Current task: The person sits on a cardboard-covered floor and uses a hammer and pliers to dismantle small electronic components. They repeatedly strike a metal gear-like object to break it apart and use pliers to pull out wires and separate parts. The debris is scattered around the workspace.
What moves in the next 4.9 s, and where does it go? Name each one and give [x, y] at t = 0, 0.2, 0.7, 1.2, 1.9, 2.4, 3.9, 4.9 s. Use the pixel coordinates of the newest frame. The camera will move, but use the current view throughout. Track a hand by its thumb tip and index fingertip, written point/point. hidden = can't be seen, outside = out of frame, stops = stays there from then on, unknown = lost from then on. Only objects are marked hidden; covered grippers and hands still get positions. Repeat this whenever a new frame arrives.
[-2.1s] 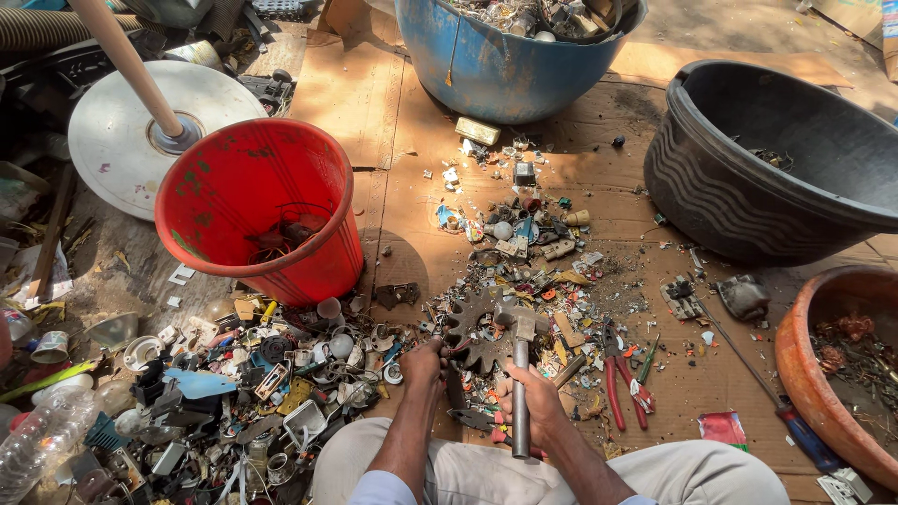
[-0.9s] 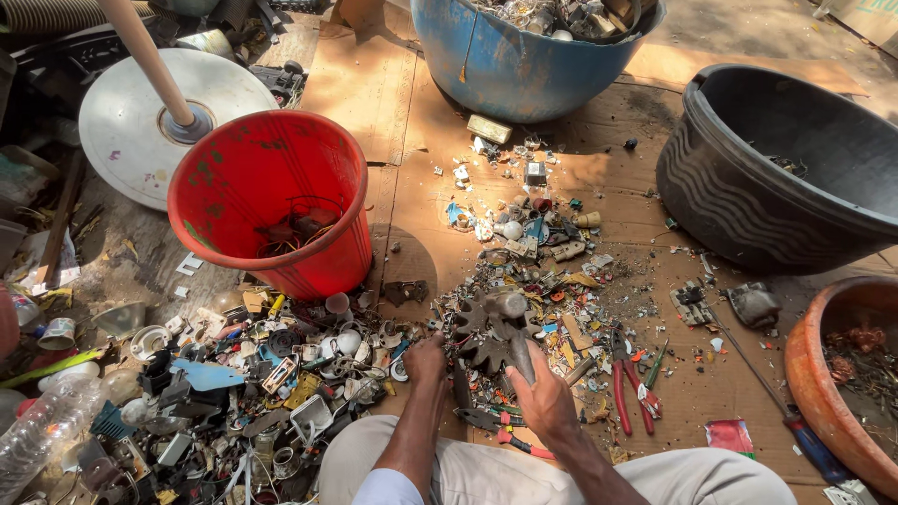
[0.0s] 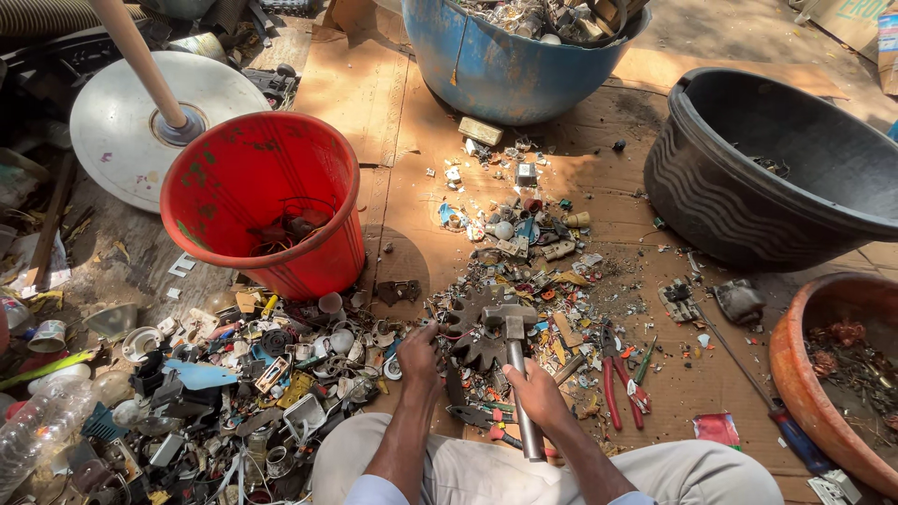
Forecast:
steel hammer: [518, 362] [515, 361] [546, 341] [540, 322] [521, 349] [509, 345] [499, 351] [510, 341]
left hand: [431, 323]/[441, 329] [432, 325]/[436, 325] [430, 325]/[429, 329] [429, 327]/[432, 333] [428, 327]/[431, 332] [430, 331]/[432, 346] [430, 331]/[428, 331] [432, 326]/[429, 325]
right hand: [506, 366]/[512, 376] [508, 362]/[506, 378] [525, 362]/[528, 345] [526, 356]/[530, 344] [502, 365]/[514, 359] [497, 366]/[513, 361] [495, 370]/[510, 359] [504, 360]/[522, 343]

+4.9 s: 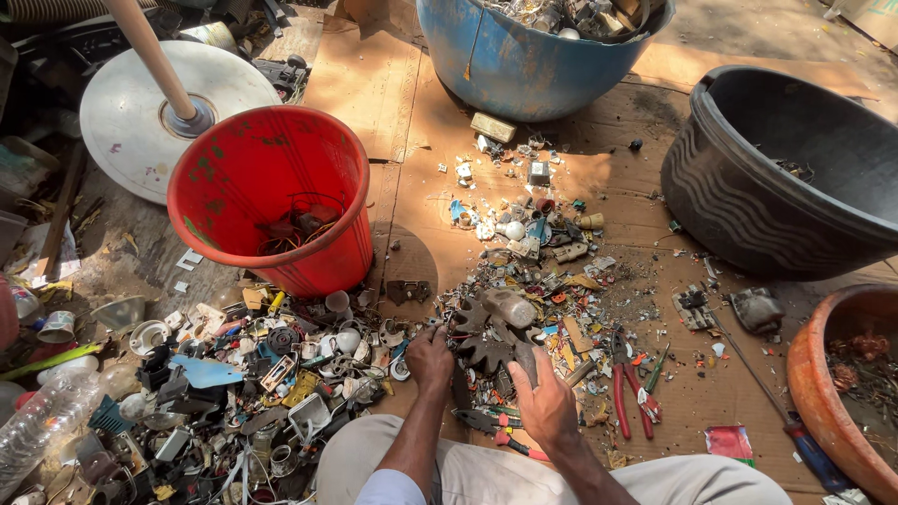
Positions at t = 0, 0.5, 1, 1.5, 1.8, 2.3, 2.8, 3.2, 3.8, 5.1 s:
steel hammer: [522, 348] [523, 357] [524, 341] [524, 341] [524, 341] [524, 341] [526, 370] [517, 369] [515, 363] [547, 372]
small component with red wire: [448, 327] [448, 326] [478, 361] [496, 364] [496, 366] [496, 356] [473, 352] [474, 348] [472, 345] [481, 350]
left hand: [441, 327]/[438, 326] [441, 328]/[439, 330] [464, 345]/[472, 351] [494, 355]/[498, 358] [494, 357]/[497, 360] [488, 356]/[489, 350] [470, 349]/[469, 342] [471, 346]/[470, 341] [471, 346]/[471, 341] [479, 351]/[479, 345]
right hand: [515, 367]/[533, 349] [514, 363]/[517, 379] [512, 356]/[500, 355] [509, 360]/[500, 355] [511, 360]/[500, 358] [510, 358]/[507, 345] [521, 357]/[515, 367] [511, 386]/[523, 354] [514, 383]/[527, 353] [525, 363]/[528, 348]

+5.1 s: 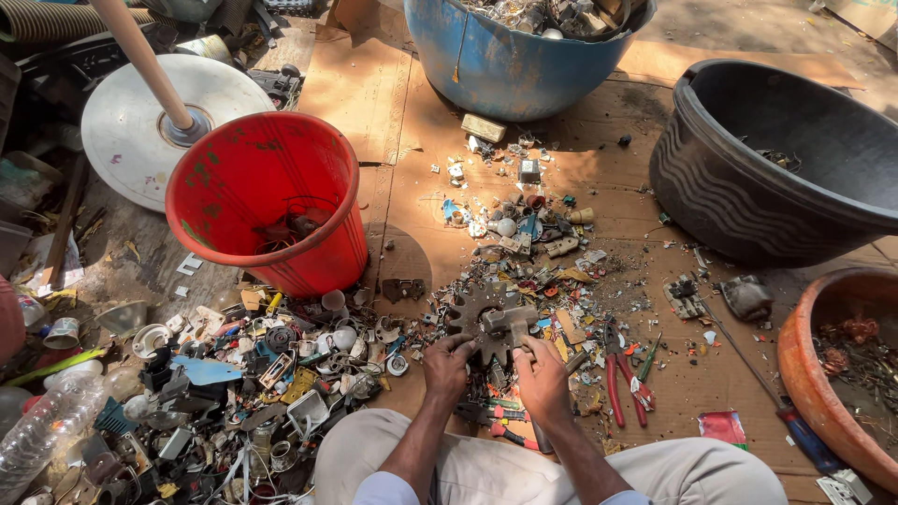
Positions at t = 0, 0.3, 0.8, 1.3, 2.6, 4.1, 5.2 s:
steel hammer: [523, 348] [525, 350] [525, 350] [525, 350] [525, 350] [525, 350] [565, 408]
small component with red wire: [474, 344] [490, 361] [494, 365] [494, 365] [464, 374] hidden hidden
left hand: [473, 345]/[473, 339] [489, 360]/[491, 356] [490, 352]/[492, 367] [486, 351]/[489, 362] [426, 343]/[473, 346] [391, 396]/[396, 385] [384, 314]/[390, 316]
right hand: [517, 354]/[521, 340] [507, 354]/[497, 354] [505, 356]/[495, 361] [509, 353]/[496, 359] [563, 322]/[547, 324] [415, 402]/[404, 359] [537, 377]/[532, 368]

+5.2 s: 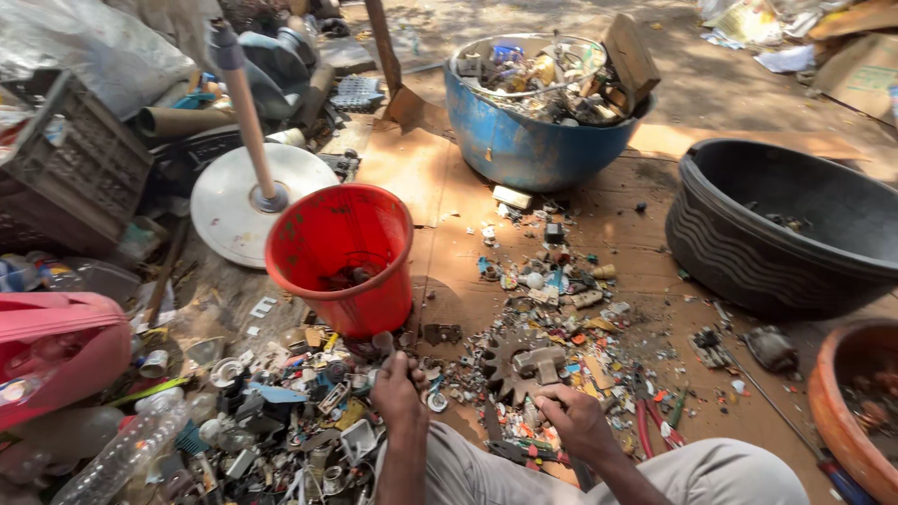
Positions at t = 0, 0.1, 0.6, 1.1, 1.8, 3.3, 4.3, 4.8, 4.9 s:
steel hammer: [553, 390] [528, 394] [525, 324] stops
small black component with grey wires: hidden hidden hidden [518, 288] [579, 309] [507, 366] [504, 370] [484, 376] [471, 368]
left hand: [400, 353]/[405, 355] [440, 382]/[447, 377] [410, 365]/[417, 371] [458, 370]/[463, 380] [421, 373]/[424, 375] [506, 380]/[501, 366] [493, 375]/[490, 369] [475, 374]/[478, 374] [462, 366]/[465, 363]
right hand: [541, 401]/[536, 395] [532, 391]/[528, 381] [515, 352]/[513, 337] [522, 292]/[521, 289] [575, 307]/[570, 305] [532, 359]/[524, 358] [520, 371]/[515, 367] [527, 370]/[533, 375] [527, 381]/[535, 389]

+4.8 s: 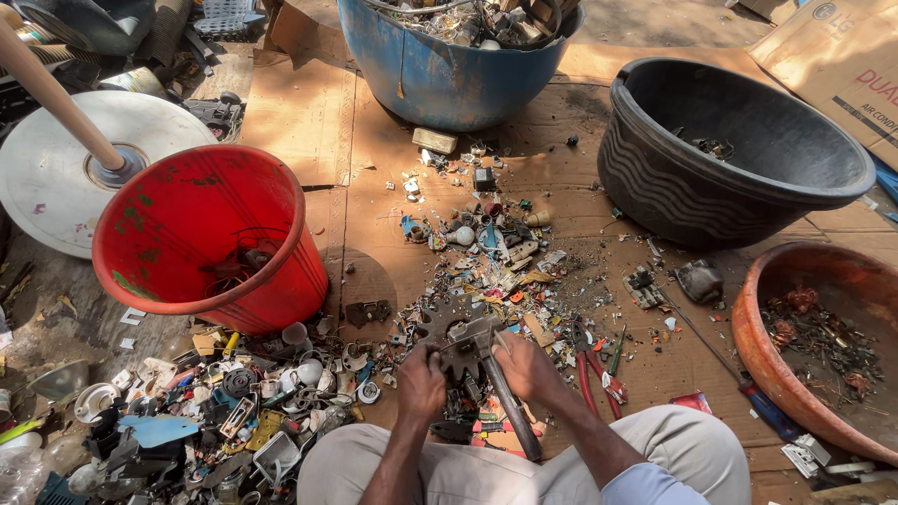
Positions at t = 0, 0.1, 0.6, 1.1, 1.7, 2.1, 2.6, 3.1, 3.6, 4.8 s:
small black component with grey wires: [446, 356] [432, 349] [443, 346] [469, 357] [474, 369] [426, 338] [412, 339] [431, 340] [472, 371] [399, 355]
left hand: [436, 354]/[440, 353] [421, 348]/[425, 343] [440, 346]/[448, 338] [479, 362]/[477, 356] [475, 367]/[471, 365] [419, 337]/[429, 341] [411, 334]/[422, 337] [432, 339]/[440, 338] [478, 368]/[481, 357] [407, 341]/[411, 332]
right hand: [493, 348]/[499, 352] [492, 360]/[501, 366] [497, 349]/[483, 344] [484, 349]/[477, 347] [487, 343]/[484, 356] [494, 342]/[482, 340] [499, 341]/[475, 337] [467, 386]/[464, 391] [478, 417]/[484, 398] [449, 341]/[431, 322]

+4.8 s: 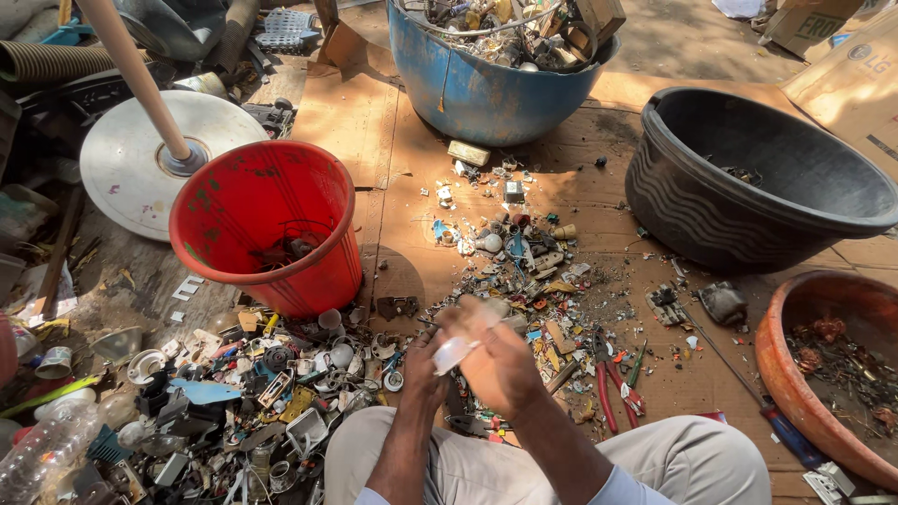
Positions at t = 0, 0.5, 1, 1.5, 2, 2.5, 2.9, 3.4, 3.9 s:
steel hammer: hidden [519, 371] [513, 361] [513, 361] [513, 361] [513, 361] [512, 367] [502, 348] [503, 333]
small black component with grey wires: [432, 344] [438, 352] [482, 382] [437, 345] [453, 359] [466, 369] [454, 353] stops
left hand: [441, 331]/[445, 323] [437, 340]/[442, 342] [482, 384]/[488, 390] [432, 339]/[439, 338] [460, 355]/[462, 356] [464, 358]/[471, 364] [455, 356]/[455, 364] stops
right hand: [485, 328]/[469, 311] [512, 375]/[519, 351] [488, 397]/[484, 391] [496, 381]/[498, 372] [501, 370]/[497, 361] [493, 394]/[479, 361] [500, 373]/[510, 382] [498, 364]/[507, 341] [500, 356]/[516, 330]

